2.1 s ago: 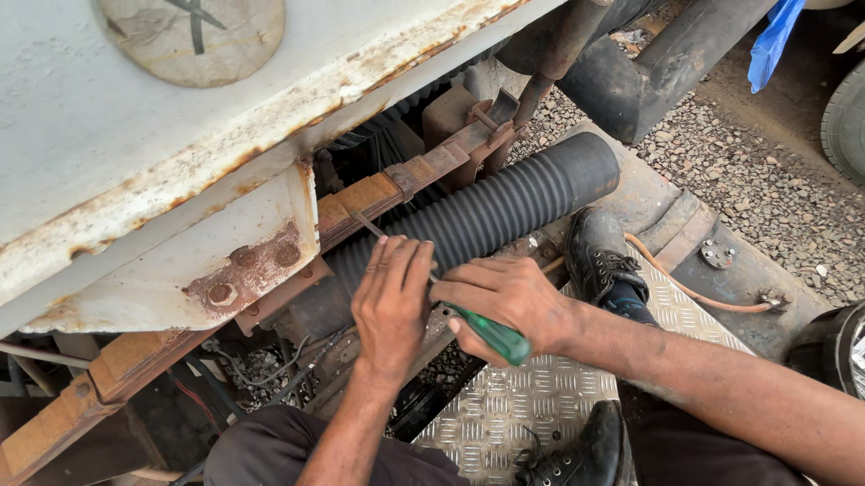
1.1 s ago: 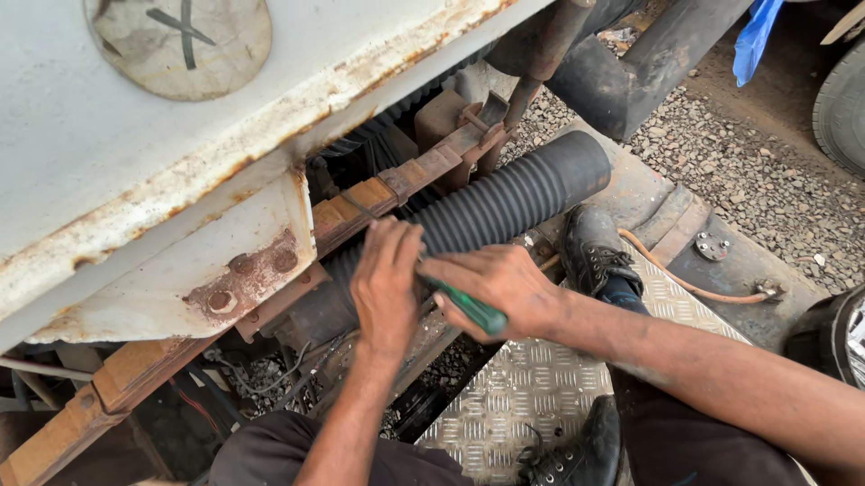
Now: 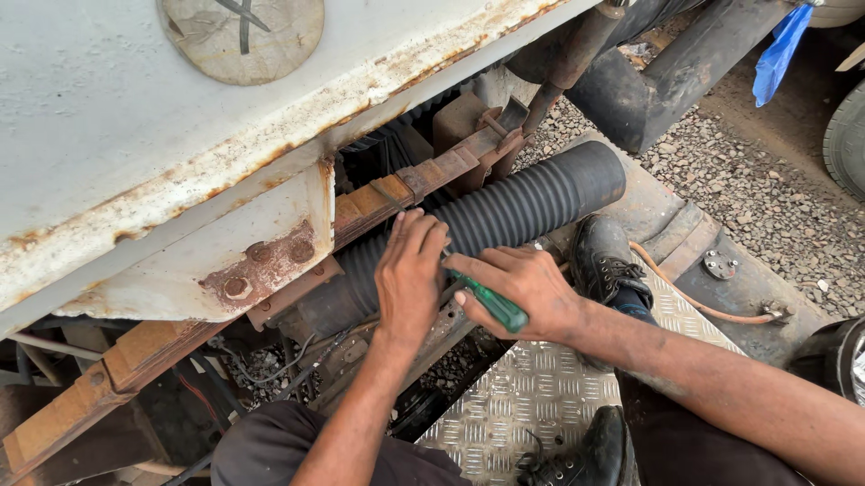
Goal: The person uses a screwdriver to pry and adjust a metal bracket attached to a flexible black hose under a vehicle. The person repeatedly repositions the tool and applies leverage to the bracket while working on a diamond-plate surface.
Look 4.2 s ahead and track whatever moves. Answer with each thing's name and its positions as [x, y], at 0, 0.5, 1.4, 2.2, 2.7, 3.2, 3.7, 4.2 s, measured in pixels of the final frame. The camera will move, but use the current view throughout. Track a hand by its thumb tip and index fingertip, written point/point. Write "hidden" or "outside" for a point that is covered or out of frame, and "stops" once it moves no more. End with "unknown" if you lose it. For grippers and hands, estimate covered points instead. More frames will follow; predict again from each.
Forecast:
green-handled screwdriver: [480, 292] [493, 313] [496, 288] [509, 256] [524, 287] [506, 299] [499, 298] [499, 293]
left hand: [438, 253]/[443, 229] [445, 255]/[452, 235] [452, 248]/[458, 228] [456, 229]/[456, 221] [468, 256]/[471, 242] [459, 260]/[463, 240] [457, 258]/[461, 243] [452, 245]/[453, 231]
right hand: [467, 298]/[457, 260] [474, 307]/[462, 280] [482, 285]/[471, 260] [490, 255]/[472, 237] [503, 282]/[490, 261] [489, 298]/[479, 272] [487, 297]/[477, 278] [481, 290]/[471, 264]

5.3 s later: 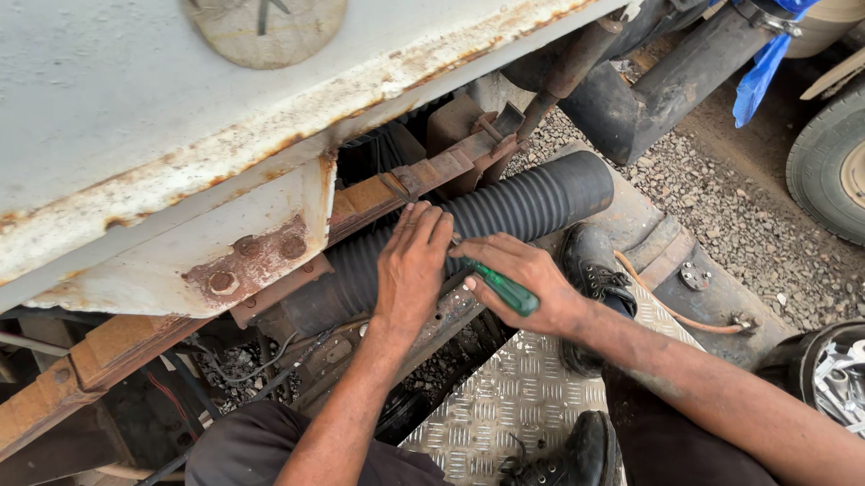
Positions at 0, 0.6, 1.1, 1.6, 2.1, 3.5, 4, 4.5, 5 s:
green-handled screwdriver: [488, 275] [482, 274] [485, 264] [483, 272] hidden [449, 341] [444, 307] [454, 308] [462, 330]
left hand: [442, 235]/[444, 213] [437, 235]/[445, 211] [444, 230]/[450, 208] [441, 239]/[448, 216] [471, 252]/[489, 220] [411, 281]/[413, 253] [413, 274]/[414, 250] [416, 272]/[416, 245] [426, 269]/[427, 246]
right hand: [471, 282]/[458, 247] [472, 283]/[461, 252] [481, 276]/[471, 241] [479, 280]/[469, 253] [448, 309]/[445, 268] [426, 324]/[411, 299] [425, 313]/[414, 284] [433, 306]/[420, 282] [437, 312]/[425, 289]

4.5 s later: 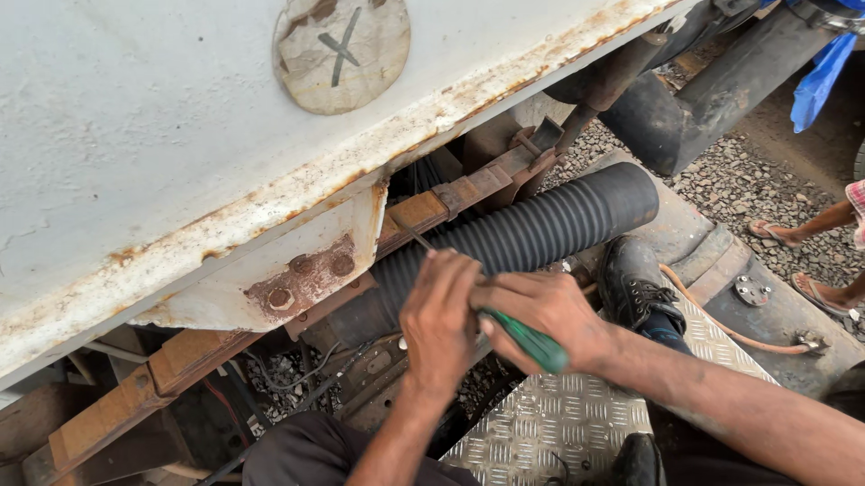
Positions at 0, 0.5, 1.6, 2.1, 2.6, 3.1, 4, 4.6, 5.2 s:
green-handled screwdriver: [511, 327] [520, 349] [523, 348] [517, 320] [531, 345] [512, 304] [530, 342] [504, 318] [502, 354]
left hand: [469, 289]/[471, 263] [480, 286]/[482, 264] [490, 290]/[491, 266] [490, 279]/[495, 257] [490, 287]/[498, 263] [483, 271]/[488, 248] [488, 282]/[498, 260] [474, 284]/[480, 255] [468, 284]/[469, 263]
right hand: [492, 325]/[478, 300] [496, 330]/[484, 308] [505, 332]/[493, 308] [505, 320]/[496, 298] [514, 328]/[504, 307] [499, 309]/[492, 287] [514, 327]/[504, 308] [493, 324]/[487, 303] [486, 368]/[478, 310]

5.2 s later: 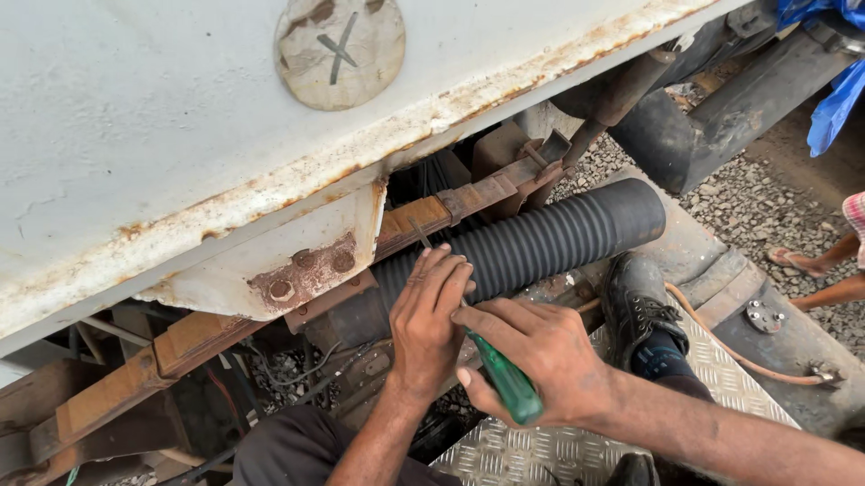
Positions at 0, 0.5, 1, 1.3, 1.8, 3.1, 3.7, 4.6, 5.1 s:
green-handled screwdriver: [489, 356] [493, 346] [489, 324] [487, 330] [494, 348] [498, 335] [496, 343] [497, 338] [495, 311]
left hand: [463, 287]/[464, 266] [462, 277]/[455, 259] [455, 271]/[456, 260] [454, 278]/[458, 262] [460, 277]/[459, 266] [464, 283]/[465, 261] [461, 292]/[465, 274] [473, 276]/[472, 266] [470, 269]/[472, 252]
right hand: [471, 368]/[467, 310] [476, 340]/[458, 303] [475, 335]/[457, 287] [480, 342]/[459, 290] [481, 348]/[467, 297] [492, 338]/[473, 287] [493, 349]/[475, 296] [488, 336]/[479, 284] [490, 322]/[482, 274]

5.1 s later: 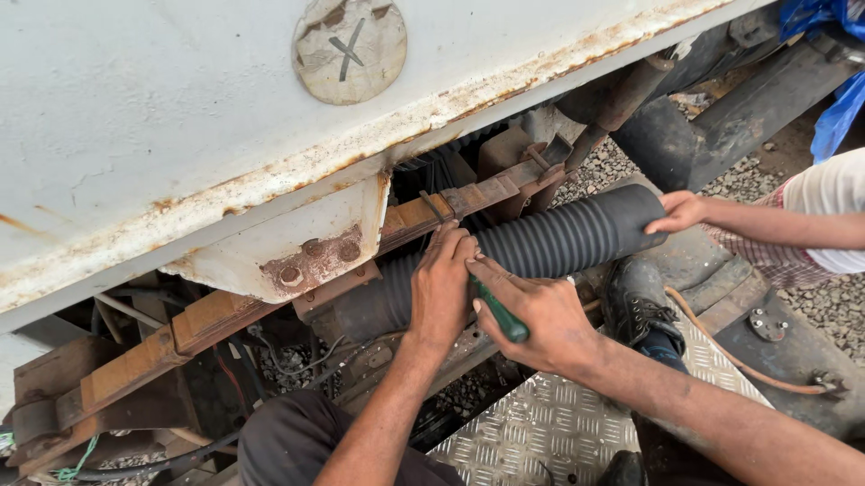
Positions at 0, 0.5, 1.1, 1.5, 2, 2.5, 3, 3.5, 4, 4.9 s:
green-handled screwdriver: [491, 302] [497, 302] [500, 287] [490, 287] [497, 290] [739, 194] [621, 215] [583, 303] [804, 215] [488, 330]
black ribbed flexible hose: [500, 251] [493, 258] [444, 280] [436, 282] [420, 304] [390, 328] [408, 321] [440, 309] [480, 285] [480, 285]
left hand: [469, 263]/[471, 247] [464, 312]/[426, 246] [420, 335]/[393, 258] [415, 333]/[386, 257] [406, 334]/[385, 274] [396, 355]/[378, 282] [409, 345]/[389, 275] [417, 343]/[392, 283] [439, 344]/[424, 323] [463, 293]/[468, 269]
right hand: [484, 311]/[478, 266] [493, 310]/[482, 266] [491, 296]/[480, 253] [483, 299]/[472, 255] [492, 312]/[473, 262] [718, 227]/[738, 173] [602, 180]/[616, 171] [636, 314]/[602, 304] [801, 254]/[809, 209] [502, 364]/[481, 339]

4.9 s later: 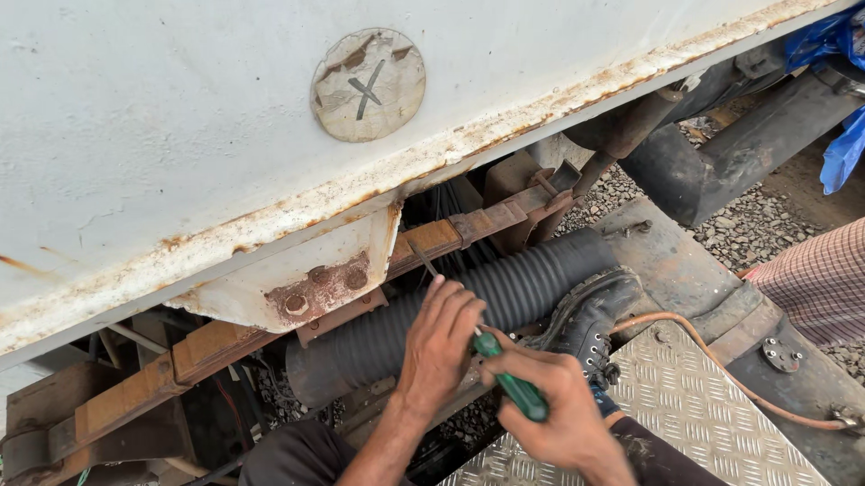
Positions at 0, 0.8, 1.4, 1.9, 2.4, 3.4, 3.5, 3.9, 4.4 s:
green-handled screwdriver: [497, 363] [502, 341] [498, 341] [501, 352] [516, 358] [521, 352] [519, 354] [512, 358] [493, 359]
left hand: [471, 323]/[476, 299] [474, 307]/[481, 295] [481, 282]/[479, 269] [494, 292]/[485, 293] [503, 294]/[503, 289] [502, 292]/[501, 288] [503, 291]/[503, 288] [500, 295]/[497, 294] [471, 307]/[478, 281]
right hand: [512, 401]/[490, 374] [511, 369]/[496, 323] [492, 332]/[488, 313] [498, 343]/[494, 318] [512, 342]/[508, 319] [522, 337]/[516, 316] [523, 337]/[518, 317] [510, 342]/[504, 319] [488, 346]/[481, 320]

